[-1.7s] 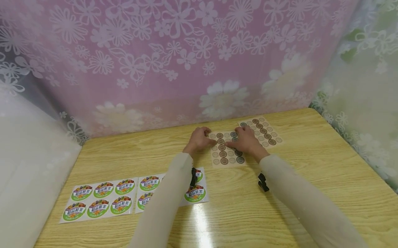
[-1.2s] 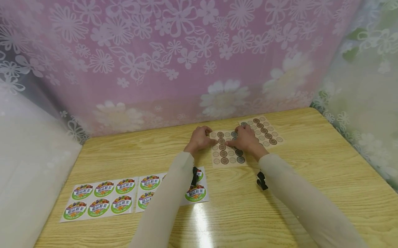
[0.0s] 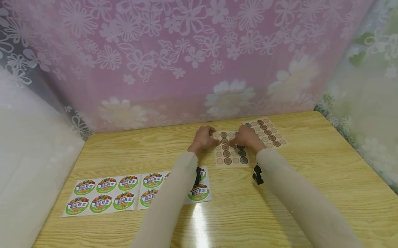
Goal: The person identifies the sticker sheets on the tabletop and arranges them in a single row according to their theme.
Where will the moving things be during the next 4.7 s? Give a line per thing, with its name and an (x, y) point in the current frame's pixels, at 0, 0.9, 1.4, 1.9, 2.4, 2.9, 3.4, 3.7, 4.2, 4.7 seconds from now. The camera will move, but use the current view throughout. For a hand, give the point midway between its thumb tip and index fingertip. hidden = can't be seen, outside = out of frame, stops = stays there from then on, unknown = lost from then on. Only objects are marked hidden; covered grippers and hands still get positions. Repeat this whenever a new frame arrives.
kraft sheet of round stickers: (231, 148) (231, 148) (232, 150) (233, 157) (233, 171) (231, 177) stops
left hand: (222, 137) (222, 136) (223, 135) (220, 140) (218, 152) (216, 158) stops
right hand: (238, 138) (239, 135) (242, 131) (241, 137) (241, 151) (239, 155) stops

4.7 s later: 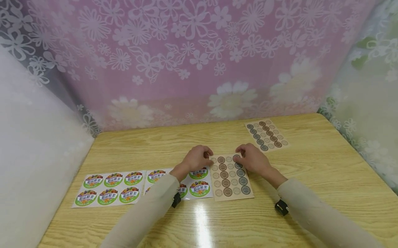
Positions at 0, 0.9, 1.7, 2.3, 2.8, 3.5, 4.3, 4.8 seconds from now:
kraft sheet of round stickers: (267, 135) (267, 135) (267, 135) (267, 135) (262, 135) (258, 138) stops
left hand: (217, 159) (216, 143) (240, 134) (245, 129) stops
right hand: (239, 155) (249, 141) (272, 129) (271, 124) (266, 126) (262, 129) stops

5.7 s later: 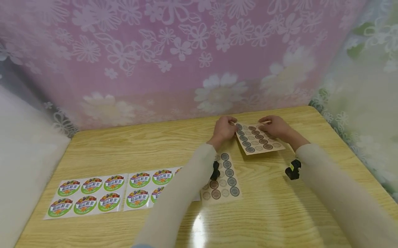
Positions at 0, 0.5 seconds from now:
kraft sheet of round stickers: (258, 138) (260, 149)
right hand: (262, 124) (270, 127)

